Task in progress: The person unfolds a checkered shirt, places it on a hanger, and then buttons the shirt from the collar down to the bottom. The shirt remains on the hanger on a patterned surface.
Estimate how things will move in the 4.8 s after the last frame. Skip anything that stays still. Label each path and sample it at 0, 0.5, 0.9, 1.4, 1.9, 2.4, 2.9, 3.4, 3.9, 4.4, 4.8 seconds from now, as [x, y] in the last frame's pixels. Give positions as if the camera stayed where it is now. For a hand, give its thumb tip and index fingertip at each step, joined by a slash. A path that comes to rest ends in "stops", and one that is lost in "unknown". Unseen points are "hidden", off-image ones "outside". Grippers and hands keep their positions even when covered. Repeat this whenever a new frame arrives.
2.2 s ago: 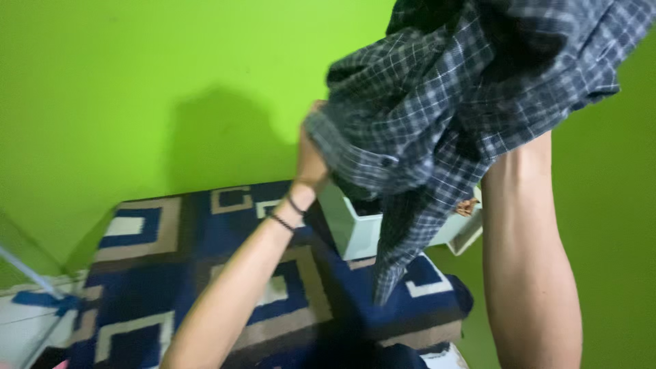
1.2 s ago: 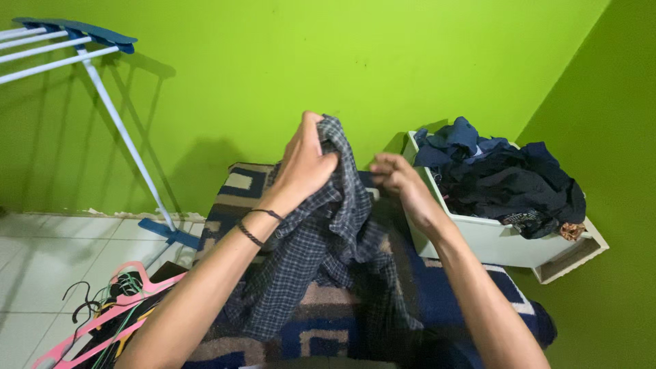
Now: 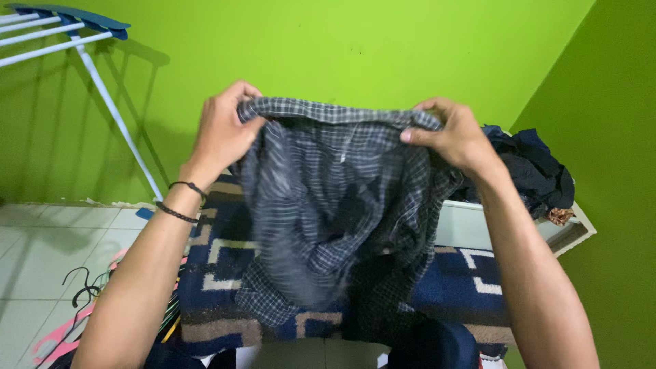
dark checkered shirt: [338, 205] [334, 199] [336, 216] [340, 274] [338, 251] [329, 247] [326, 247] [330, 245] [323, 249] [326, 252] [319, 242]
left hand: [266, 119]/[263, 106] [265, 107]/[254, 92] [302, 141]/[301, 140] [353, 241]/[337, 211] [327, 237]/[331, 228] [325, 210]/[322, 204] [318, 213]/[317, 209] [328, 230]/[335, 219] [312, 237]/[319, 224] [324, 246]/[332, 241] [290, 190]/[295, 193]
right hand: [406, 135]/[415, 114] [437, 108]/[443, 92] [404, 148]/[420, 139] [336, 185]/[330, 195] [370, 174]/[352, 177] [331, 206]/[331, 186] [347, 199]/[345, 196] [363, 178]/[343, 178] [354, 193]/[343, 193] [344, 201]/[334, 201] [358, 192]/[352, 194]

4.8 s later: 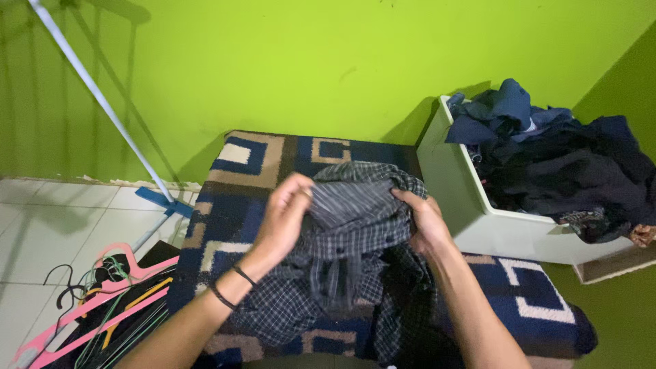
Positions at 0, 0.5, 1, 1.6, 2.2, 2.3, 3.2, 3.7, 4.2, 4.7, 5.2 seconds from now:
dark checkered shirt: [343, 256] [339, 274] [347, 264] [335, 271] [340, 267] [340, 269] [352, 270] [348, 273] [344, 274] [350, 269] [359, 259]
left hand: [309, 194]/[315, 198] [324, 192]/[329, 191] [329, 213]/[331, 208] [333, 208]/[338, 223] [324, 197]/[330, 217] [330, 199]/[335, 215] [356, 241]/[356, 235] [351, 261]/[339, 247] [357, 287]/[342, 258] [352, 253]/[346, 225] [371, 271]/[365, 209]
right hand: [394, 194]/[385, 194] [349, 215]/[353, 190] [415, 183]/[410, 196] [346, 251]/[350, 241] [342, 254]/[339, 239] [345, 259]/[342, 245] [384, 209]/[382, 217] [383, 225]/[378, 233] [359, 257]/[352, 245] [369, 230]/[369, 228] [448, 196]/[444, 204]

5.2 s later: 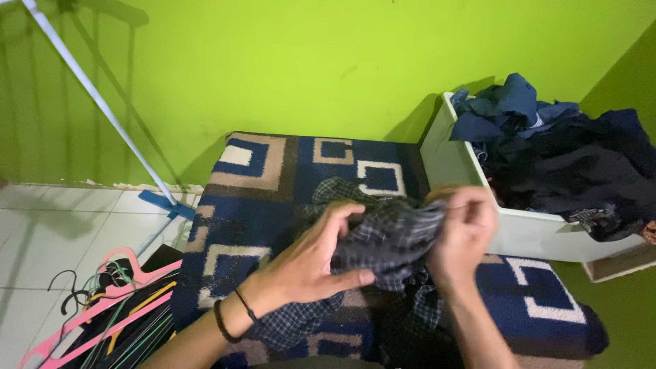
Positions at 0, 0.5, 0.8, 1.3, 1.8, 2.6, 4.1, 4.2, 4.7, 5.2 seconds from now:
dark checkered shirt: [359, 261] [352, 271] [349, 271] [346, 273] [346, 273] [344, 271] [345, 278] [346, 278] [345, 268] [350, 262]
left hand: [371, 274]/[364, 209] [361, 288]/[345, 263] [361, 275]/[331, 255] [332, 254]/[343, 233] [332, 250]/[341, 221] [373, 274]/[378, 255] [356, 265]/[347, 260] [356, 271]/[344, 263] [332, 261]/[330, 202] [339, 276]/[329, 204]
right hand: [449, 194]/[445, 202] [382, 228]/[379, 237] [367, 259]/[374, 269] [353, 256]/[363, 260] [354, 246]/[355, 235] [406, 244]/[413, 240] [365, 276]/[360, 273] [363, 281]/[357, 274] [386, 239]/[378, 232] [435, 204]/[431, 206]

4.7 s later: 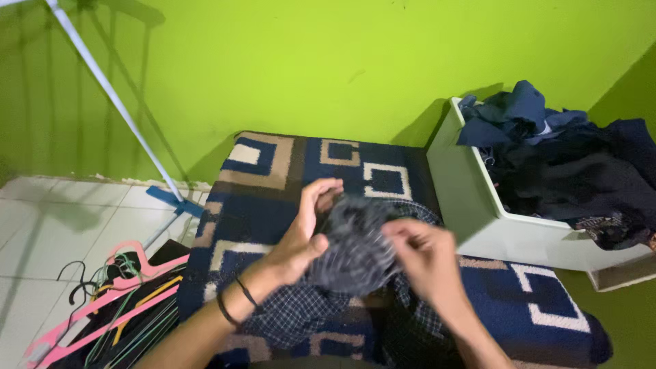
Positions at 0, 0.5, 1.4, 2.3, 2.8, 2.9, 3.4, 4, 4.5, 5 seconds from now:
dark checkered shirt: [348, 266] [353, 261] [354, 260] [342, 259] [343, 259] [344, 258] [339, 254] [317, 254] [337, 259] [351, 248]
left hand: [336, 258]/[335, 201] [342, 274]/[334, 203] [369, 245]/[382, 214] [374, 244]/[381, 232] [390, 276]/[382, 240] [385, 276]/[377, 247] [318, 187]/[322, 176] [167, 153]/[151, 147] [348, 261]/[343, 222] [259, 186]/[254, 173]
right hand: [390, 238]/[382, 232] [439, 205]/[435, 207] [401, 211]/[396, 218] [442, 198]/[424, 205] [417, 210]/[412, 216] [412, 212]/[407, 214] [380, 222]/[377, 222] [407, 213]/[406, 208] [415, 214]/[417, 208] [518, 217]/[512, 216]

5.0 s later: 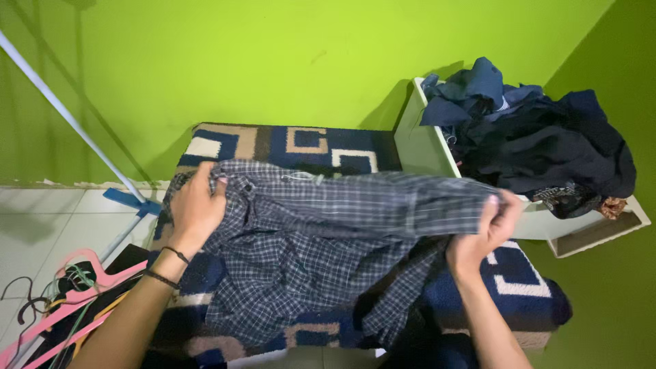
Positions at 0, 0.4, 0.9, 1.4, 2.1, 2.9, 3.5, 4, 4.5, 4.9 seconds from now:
dark checkered shirt: [323, 241] [305, 260] [298, 261] [301, 247] [307, 244] [288, 255] [306, 260] stops
left hand: [223, 181]/[217, 167] [233, 203]/[241, 180] [336, 228]/[329, 251] [286, 180]/[287, 205] [299, 186]/[297, 181] [305, 204]/[312, 179] [323, 216]/[326, 218] [312, 221]/[304, 217] [295, 230]/[296, 222] [290, 230]/[292, 204]
right hand: [487, 201]/[482, 199] [381, 263]/[387, 263] [348, 248]/[355, 244] [359, 233]/[368, 235] [400, 199]/[398, 205] [317, 252]/[324, 223] [361, 230]/[348, 224] [387, 209]/[380, 227] [389, 226]/[386, 217] [403, 210]/[390, 204]

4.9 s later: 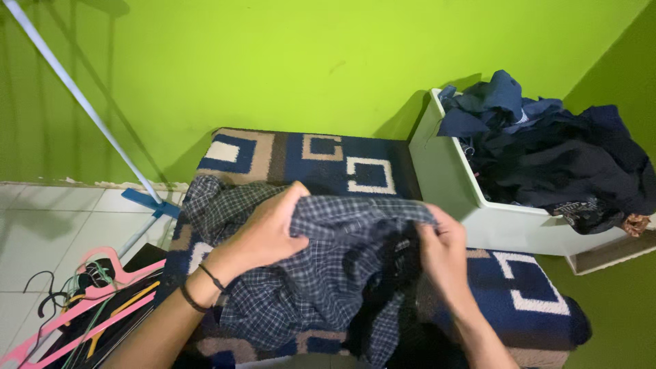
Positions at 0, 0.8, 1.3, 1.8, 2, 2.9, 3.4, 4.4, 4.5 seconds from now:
dark checkered shirt: [318, 261] [313, 260] [307, 266] [315, 267] [316, 265] [306, 271] [322, 266] [452, 206] [438, 216]
left hand: [304, 236]/[306, 210] [308, 192]/[307, 207] [301, 198]/[296, 199] [316, 215]/[306, 193] [288, 202]/[289, 190] [324, 224]/[340, 225] [310, 221]/[310, 206] [329, 104]/[315, 75] [315, 92]/[311, 50]
right hand: [416, 219]/[403, 213] [399, 219]/[403, 248] [363, 292]/[363, 293] [372, 219]/[370, 222] [386, 212]/[379, 211] [355, 238]/[359, 201] [395, 221]/[384, 217] [652, 115]/outside [648, 96]/outside

